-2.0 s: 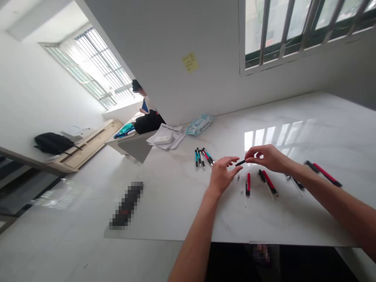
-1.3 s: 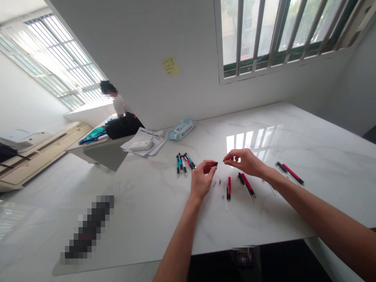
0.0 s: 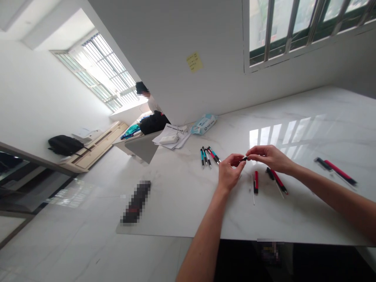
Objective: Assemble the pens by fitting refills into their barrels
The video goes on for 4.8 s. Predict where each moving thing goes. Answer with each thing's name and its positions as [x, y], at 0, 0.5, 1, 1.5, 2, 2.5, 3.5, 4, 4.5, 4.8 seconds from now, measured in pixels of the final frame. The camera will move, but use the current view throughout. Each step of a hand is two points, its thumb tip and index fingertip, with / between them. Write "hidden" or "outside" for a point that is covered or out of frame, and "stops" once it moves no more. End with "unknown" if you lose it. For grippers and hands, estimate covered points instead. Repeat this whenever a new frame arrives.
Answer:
red pen barrel: [256, 183] [256, 183] [256, 183] [256, 183] [256, 183] [255, 178] [244, 163] [228, 153] [230, 153] [239, 155]
black pen grip: [243, 159] [243, 158] [243, 158] [243, 159] [235, 152] [235, 151] [239, 153] [220, 148] [224, 148] [238, 153]
silver pen tip: [247, 157] [247, 156] [248, 158] [248, 158] [231, 148] [233, 146] hidden hidden hidden hidden
left hand: [246, 162]/[246, 158] [247, 160]/[246, 158] [248, 160]/[248, 158] [248, 160]/[246, 158] [239, 151]/[239, 152] [239, 152]/[240, 153] [245, 156]/[243, 161] [226, 147]/[224, 151] [229, 148]/[228, 149] [245, 156]/[242, 153]
right hand: [248, 157]/[246, 158] [248, 157]/[246, 156] [249, 157]/[249, 159] [250, 159]/[250, 159] [250, 163]/[251, 163] [260, 171]/[259, 170] [247, 156]/[244, 150] [232, 180]/[231, 181] [241, 157]/[238, 158] [248, 147]/[246, 145]

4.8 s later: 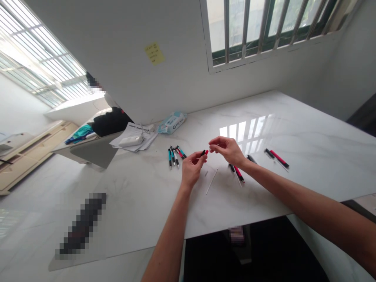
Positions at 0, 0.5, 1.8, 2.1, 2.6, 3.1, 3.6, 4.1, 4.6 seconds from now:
red pen barrel: [203, 156] [204, 156] [197, 154] [199, 156] [201, 157] [201, 155] [193, 155] [202, 157] [202, 159]
black pen grip: [203, 154] [204, 153] [196, 151] [199, 154] [202, 154] [200, 153] [188, 150] [202, 155] [203, 157]
thin white pen refill: [211, 182] [211, 182] [211, 148] [212, 146] [211, 146] [207, 146] [188, 140] [213, 148] [218, 149]
small metal spring: [206, 173] [206, 173] [206, 173] [206, 173] [206, 173] [206, 173] [205, 172] [217, 144] [219, 147]
left hand: [208, 156]/[207, 153] [209, 156]/[208, 154] [201, 153]/[199, 150] [204, 155]/[202, 152] [207, 156]/[206, 154] [205, 155]/[204, 153] [193, 151]/[193, 149] [206, 158]/[206, 156] [208, 160]/[206, 157]
right hand: [210, 147]/[209, 146] [208, 150]/[209, 148] [213, 152]/[207, 150] [217, 136]/[213, 141] [218, 136]/[214, 140] [208, 161]/[205, 158] [208, 170]/[207, 174] [220, 144]/[217, 145] [223, 148]/[219, 143]

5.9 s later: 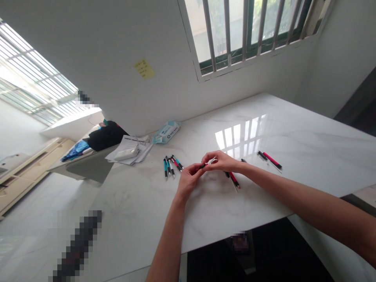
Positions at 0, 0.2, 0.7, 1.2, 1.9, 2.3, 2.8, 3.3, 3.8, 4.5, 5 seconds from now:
red pen barrel: [200, 168] [201, 168] [192, 165] [194, 166] [202, 170] [199, 168] [198, 168] [198, 168] [197, 167] [199, 167] [200, 165]
black pen grip: [202, 166] [204, 159] [214, 148] [212, 153] [210, 166] [207, 163] [207, 163] [206, 161] [206, 162] [206, 165] [207, 166]
thin white pen refill: [211, 161] [209, 160] [204, 157] [204, 160] hidden hidden hidden hidden hidden hidden hidden
left hand: [207, 169]/[207, 166] [207, 169]/[206, 165] [198, 165]/[197, 163] [199, 166]/[199, 164] [203, 173]/[207, 170] [201, 171]/[204, 167] [201, 169]/[204, 165] [201, 168]/[203, 165] [201, 168]/[203, 163] [202, 168]/[205, 165] [195, 169]/[198, 159]
right hand: [204, 170]/[204, 167] [206, 160]/[205, 158] [213, 152]/[209, 151] [212, 157]/[208, 155] [208, 168]/[208, 169] [209, 166]/[207, 162] [209, 165]/[208, 162] [208, 165]/[207, 161] [207, 165]/[208, 162] [206, 162]/[216, 169] [213, 166]/[210, 167]

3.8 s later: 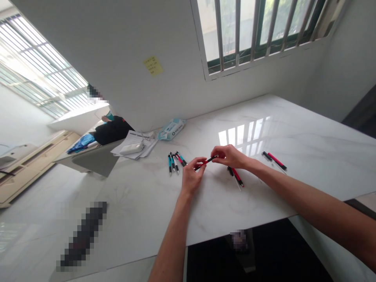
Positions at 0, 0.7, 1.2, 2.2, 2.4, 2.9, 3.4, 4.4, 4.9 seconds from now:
red pen barrel: [201, 164] [202, 164] [204, 162] [189, 159] [184, 158] stops
black pen grip: [230, 172] [230, 172] [230, 172] [230, 172] [230, 172] [230, 172] [230, 169] [211, 165] [208, 162]
left hand: [206, 165]/[207, 160] [206, 165]/[210, 162] [199, 166]/[203, 156] [184, 167]/[185, 160] [187, 167]/[188, 160] [191, 164]/[192, 159] [190, 164]/[191, 158] [212, 167]/[215, 165] [209, 165]/[211, 160]
right hand: [212, 161]/[212, 159] [211, 159]/[220, 166] [217, 164]/[214, 164] [189, 163]/[188, 163] [204, 158]/[200, 156] [229, 174]/[223, 165] [228, 176]/[224, 169] [212, 164]/[213, 161] [219, 163]/[220, 163]

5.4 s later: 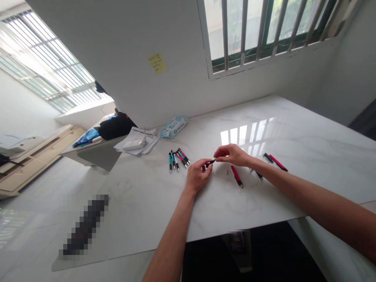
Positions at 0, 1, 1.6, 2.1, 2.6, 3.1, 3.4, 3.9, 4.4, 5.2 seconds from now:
red pen barrel: [237, 176] [237, 176] [237, 176] [237, 176] [237, 176] [237, 175] [237, 174] [236, 171] [215, 165] [209, 160]
black pen grip: [210, 163] [211, 164] [211, 165] [211, 164] [206, 158] [200, 157] [203, 158] [203, 157] [207, 160] [204, 158]
silver pen tip: [215, 160] [215, 162] [216, 162] [217, 163] [212, 159] [197, 153] [200, 154] [201, 153] hidden hidden
left hand: [211, 165]/[214, 162] [213, 166]/[215, 163] [214, 167]/[215, 163] [215, 166]/[215, 163] [205, 158]/[205, 157] [207, 158]/[204, 158] [210, 160]/[208, 158] [210, 160]/[209, 158] [214, 162]/[214, 164] [209, 159]/[210, 156]
right hand: [216, 161]/[215, 159] [218, 163]/[218, 164] [217, 162]/[219, 163] [218, 163]/[218, 164] [222, 167]/[215, 155] [242, 188]/[227, 171] [240, 184]/[227, 169] [243, 178]/[230, 168] [221, 170]/[205, 160] [233, 179]/[233, 180]

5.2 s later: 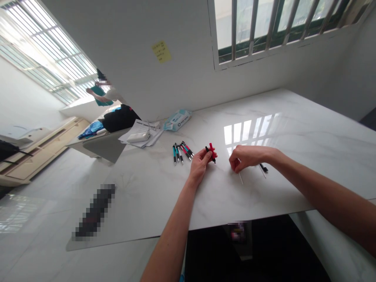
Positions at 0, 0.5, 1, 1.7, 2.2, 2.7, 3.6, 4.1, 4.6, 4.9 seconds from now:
red pen barrel: [213, 153] [218, 157] [220, 158] [221, 159] [218, 156] [218, 155] [217, 156] [218, 157] [213, 152] [213, 154]
black pen grip: [207, 150] [215, 154] [216, 154] [215, 154] [213, 153] [213, 152] [214, 153] [215, 154] [207, 151] [208, 151]
thin white pen refill: [240, 176] [240, 176] [240, 176] [240, 176] [240, 176] [238, 173] [232, 135] [229, 137] [212, 139] [215, 139]
left hand: [213, 151]/[214, 149] [220, 156]/[221, 155] [221, 157]/[223, 157] [222, 157]/[223, 157] [220, 155]/[221, 154] [219, 154]/[219, 153] [219, 155]/[219, 154] [220, 156]/[221, 155] [213, 152]/[214, 150] [214, 153]/[214, 150]
right hand: [237, 172]/[236, 173] [226, 146]/[221, 146] [220, 149]/[221, 146] [220, 150]/[221, 148] [223, 147]/[221, 148] [240, 172]/[237, 174] [229, 135]/[226, 136] [225, 140]/[223, 143] [231, 169]/[227, 165] [228, 166]/[228, 166]

